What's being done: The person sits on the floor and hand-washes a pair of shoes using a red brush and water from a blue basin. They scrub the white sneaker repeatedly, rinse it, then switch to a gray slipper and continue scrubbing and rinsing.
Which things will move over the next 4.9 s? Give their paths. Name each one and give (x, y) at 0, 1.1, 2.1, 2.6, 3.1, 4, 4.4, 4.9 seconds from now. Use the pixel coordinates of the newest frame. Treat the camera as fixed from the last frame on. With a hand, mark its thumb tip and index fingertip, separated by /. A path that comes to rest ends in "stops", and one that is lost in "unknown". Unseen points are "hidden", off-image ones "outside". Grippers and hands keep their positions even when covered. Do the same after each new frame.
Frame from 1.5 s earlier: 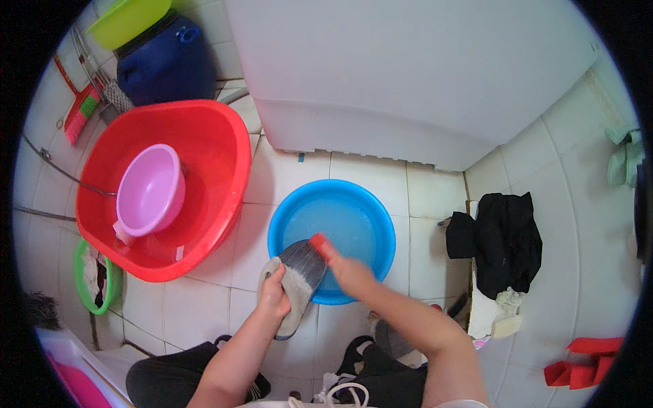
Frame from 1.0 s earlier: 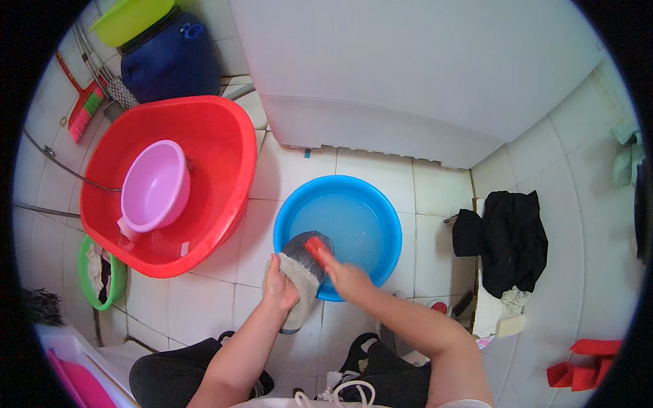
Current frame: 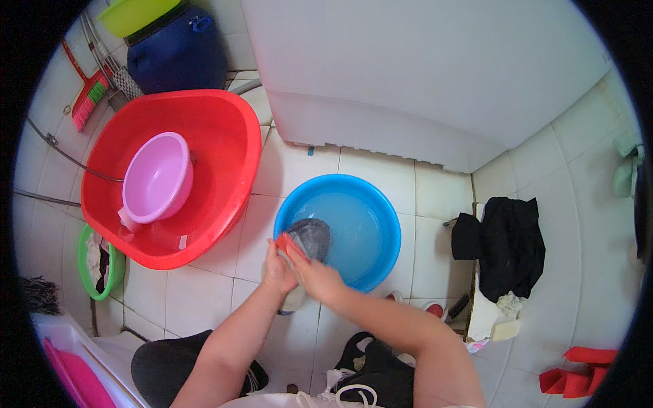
gray slipper with beige lining: (305, 253) (300, 259) (310, 271) (300, 265) (297, 265) (298, 270) (295, 268) (291, 270)
red scrub brush: (290, 248) (304, 282) (288, 247) (329, 253) (348, 236) (331, 281) (327, 282) (300, 278)
left hand: (269, 241)/(297, 236) (270, 241)/(302, 238) (286, 251)/(310, 248) (321, 272)/(317, 270) (321, 279)/(320, 265) (294, 262)/(269, 248) (296, 272)/(289, 261) (285, 271)/(278, 269)
right hand: (302, 281)/(294, 259) (311, 271)/(310, 247) (307, 271)/(296, 253) (331, 261)/(328, 239) (339, 252)/(344, 228) (313, 299)/(331, 287) (306, 300)/(320, 289) (310, 288)/(302, 267)

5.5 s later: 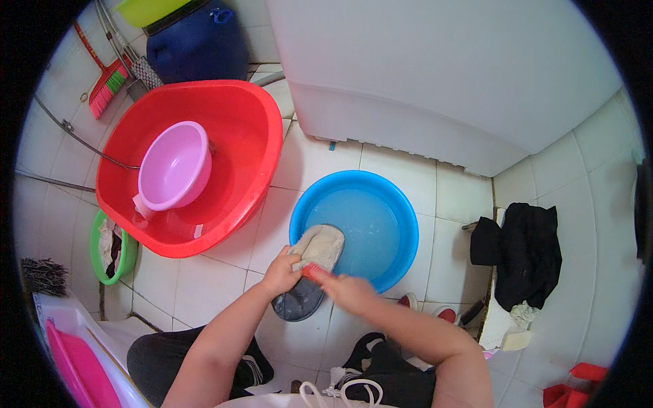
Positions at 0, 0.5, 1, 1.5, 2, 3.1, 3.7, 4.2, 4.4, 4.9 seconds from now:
red scrub brush: (318, 275) (323, 273) (327, 269) (314, 278) (314, 291) (314, 280) (328, 280) (314, 307) (334, 270) (352, 248)
left hand: (305, 269)/(300, 267) (305, 269)/(300, 264) (301, 265)/(297, 244) (300, 263)/(303, 244) (301, 260)/(306, 245) (301, 260)/(306, 245) (301, 262)/(314, 258) stops
right hand: (331, 280)/(322, 264) (336, 275)/(327, 257) (339, 266)/(338, 256) (321, 278)/(324, 268) (319, 280)/(333, 286) (325, 276)/(332, 273) (330, 287)/(330, 274) (325, 278)/(341, 281) (328, 276)/(344, 281) (332, 267)/(336, 256)

